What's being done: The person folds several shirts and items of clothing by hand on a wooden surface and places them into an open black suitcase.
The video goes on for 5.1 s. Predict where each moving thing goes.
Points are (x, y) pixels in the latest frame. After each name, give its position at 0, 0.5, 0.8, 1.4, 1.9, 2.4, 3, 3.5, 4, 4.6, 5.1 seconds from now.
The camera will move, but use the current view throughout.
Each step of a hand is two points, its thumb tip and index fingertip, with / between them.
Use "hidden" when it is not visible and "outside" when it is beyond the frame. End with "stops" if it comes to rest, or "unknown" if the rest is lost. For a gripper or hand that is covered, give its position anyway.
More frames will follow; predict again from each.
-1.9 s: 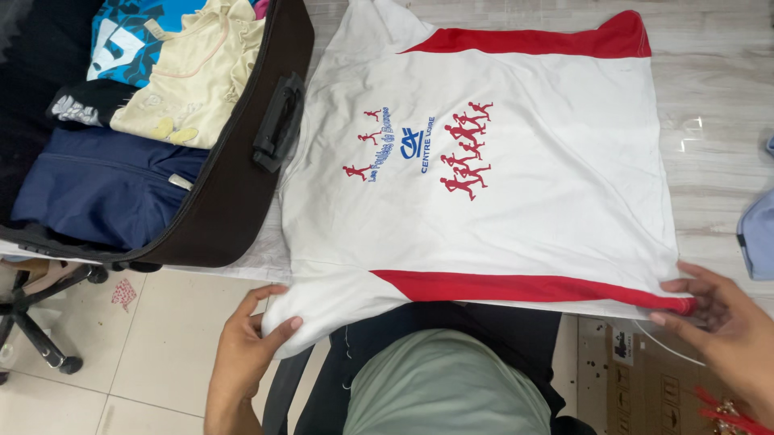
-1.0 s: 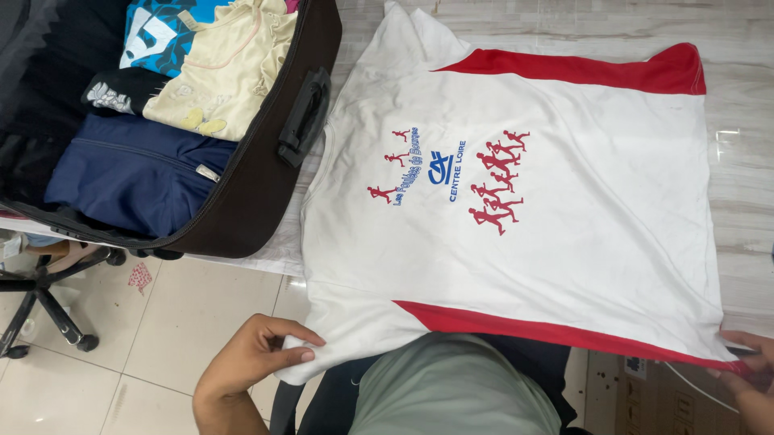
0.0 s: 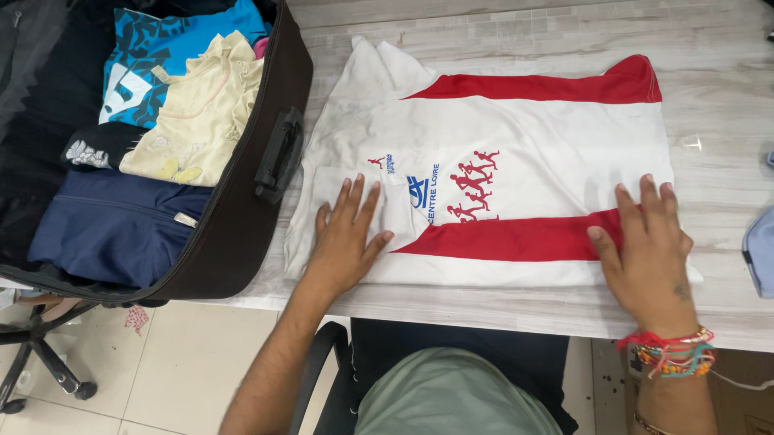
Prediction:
white T-shirt with red side panels: (484, 187) (498, 170) (516, 186) (512, 179) (505, 193) (512, 204) (507, 195) (520, 203) (523, 208) (515, 192) (494, 197)
left hand: (389, 235)/(376, 190) (413, 90)/(422, 71) (411, 79)/(424, 34) (385, 65)/(384, 47) (334, 187)/(350, 167) (449, 176)/(429, 134) (446, 168)/(413, 122) (645, 143)/(668, 110) (676, 158)/(691, 152) (553, 116)/(589, 125) (593, 159)/(636, 143)
right hand: (592, 228)/(619, 191) (624, 143)/(633, 117) (628, 85)/(639, 43) (656, 68)/(678, 48) (683, 192)/(688, 179) (540, 166)/(546, 128) (714, 163)/(740, 179) (695, 244)/(742, 265) (728, 251)/(755, 252) (583, 239)/(602, 211) (609, 235)/(642, 235)

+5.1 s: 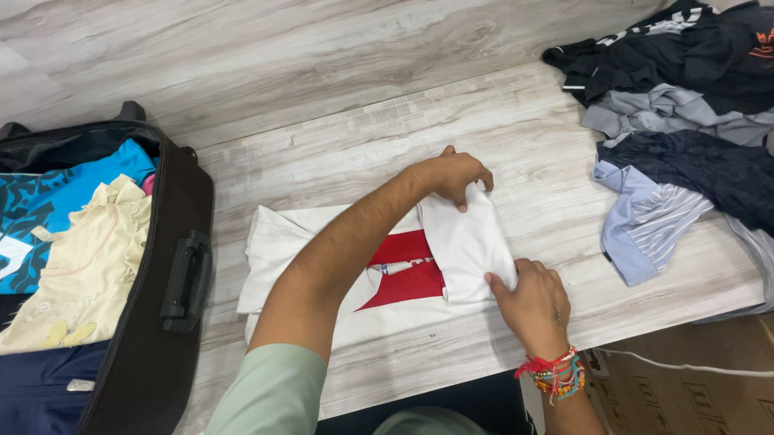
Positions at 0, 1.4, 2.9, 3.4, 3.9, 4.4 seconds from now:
white T-shirt with red side panels: (393, 263) (414, 248) (395, 252) (414, 246) (407, 256) (333, 214)
left hand: (461, 211)/(490, 190) (335, 210)/(350, 206) (336, 341)/(343, 296) (322, 239)/(327, 246) (343, 276)/(327, 271) (200, 301)/(155, 259)
right hand: (491, 275)/(517, 268) (386, 321)/(378, 307) (432, 273)/(427, 261) (425, 171)/(448, 169) (427, 248)/(453, 237) (297, 200)/(314, 178)

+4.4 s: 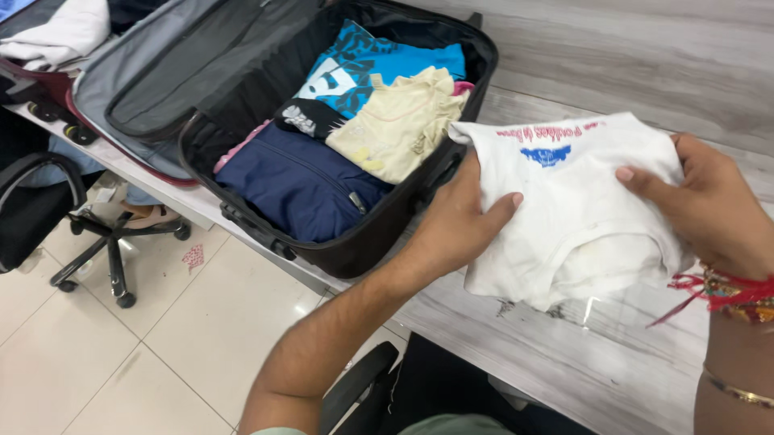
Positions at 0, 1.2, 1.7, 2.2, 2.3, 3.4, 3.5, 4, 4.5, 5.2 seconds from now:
white T-shirt with red side panels: (568, 205) (338, 112) (334, 83) stops
dark navy heathered T-shirt: outside outside outside outside outside outside outside outside outside (570, 205)
left hand: (512, 201)/(488, 150) (355, 152)/(305, 107) (580, 168)/(591, 90) outside outside outside outside outside outside (596, 248)/(581, 225)
right hand: (618, 174)/(633, 165) (332, 108)/(336, 82) (602, 107)/(628, 71) outside outside outside outside outside outside (662, 295)/(674, 271)

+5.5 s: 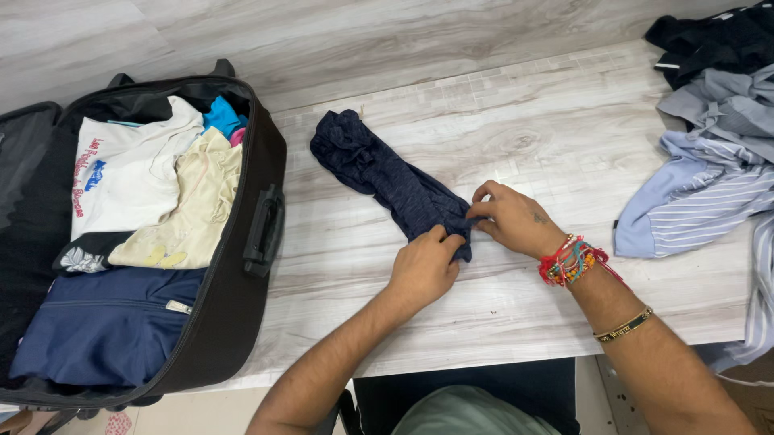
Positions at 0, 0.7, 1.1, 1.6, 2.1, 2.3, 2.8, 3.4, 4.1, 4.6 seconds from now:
dark navy heathered T-shirt: (397, 184) (481, 226) (476, 209) (481, 258) (580, 64) (549, 134) (460, 199) (455, 171) (448, 171) (445, 196)
left hand: (461, 267)/(461, 242) (429, 220)/(408, 208) (345, 162)/(354, 169) (316, 277)/(330, 254) outside (334, 53)/(354, 44) (401, 173)/(363, 146) (404, 144)/(384, 107) (344, 284)/(347, 278) (343, 331)/(334, 289)
right hand: (477, 231)/(468, 214) (535, 151)/(519, 159) (570, 208)/(573, 177) (655, 254)/(623, 217) unknown

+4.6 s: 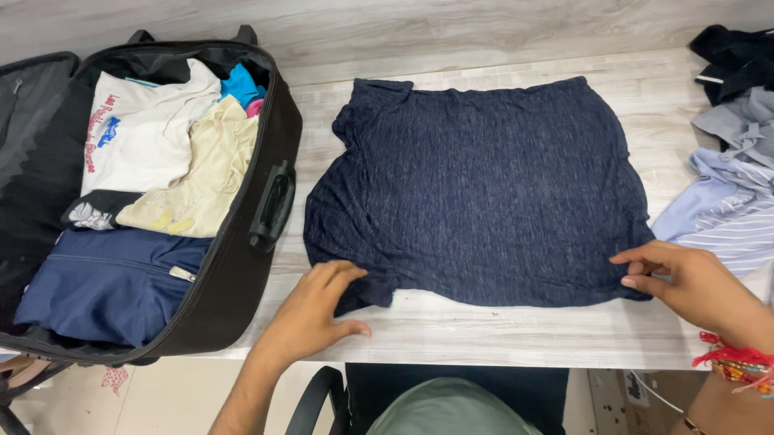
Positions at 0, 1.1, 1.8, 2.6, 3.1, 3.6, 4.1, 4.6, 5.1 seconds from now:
dark navy heathered T-shirt: (481, 193) (477, 211) (477, 179) (492, 188) (484, 209) (472, 203) (433, 210) (423, 211) (409, 212)
left hand: (366, 322)/(359, 278) (329, 327)/(332, 317) (368, 155)/(369, 143) (378, 116)/(374, 101) (332, 235)/(352, 219) (406, 215)/(371, 178) (421, 162)/(452, 182) (464, 191)/(449, 172) (446, 202)/(442, 172)
right hand: (622, 280)/(618, 260) (640, 297)/(639, 286) (589, 149)/(596, 125) (584, 103)/(590, 90) (617, 179)/(613, 161) (585, 181)/(636, 182) (499, 146)/(521, 144) (513, 192)/(537, 192) (494, 202)/(522, 193)

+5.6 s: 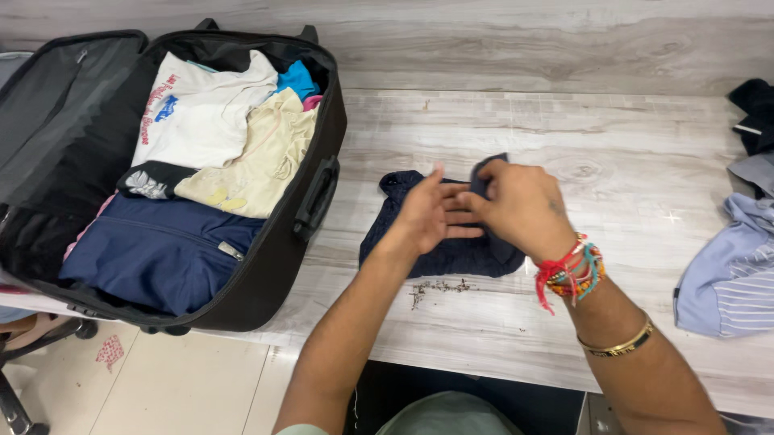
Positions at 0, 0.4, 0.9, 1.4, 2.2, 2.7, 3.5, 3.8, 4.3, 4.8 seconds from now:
dark navy heathered T-shirt: (441, 230) (432, 225) (425, 222) (438, 228) (465, 231) (455, 234) (390, 191) (282, 127) (238, 132) (242, 109)
left hand: (439, 167)/(468, 192) (411, 206)/(406, 203) (397, 211)/(375, 179) (417, 238)/(409, 211) (439, 239)/(438, 238) (434, 221)/(428, 223) (367, 207)/(316, 155) (260, 157)/(183, 112) (283, 198)/(260, 148) (393, 154)/(393, 149)
right hand: (470, 198)/(489, 181) (443, 205)/(460, 191) (457, 192)/(461, 166) (483, 265)/(461, 223) (490, 171)/(492, 191) (479, 226)/(500, 216) (407, 145)/(406, 129) (285, 65)/(281, 45) (285, 134)/(278, 120) (398, 129)/(393, 107)

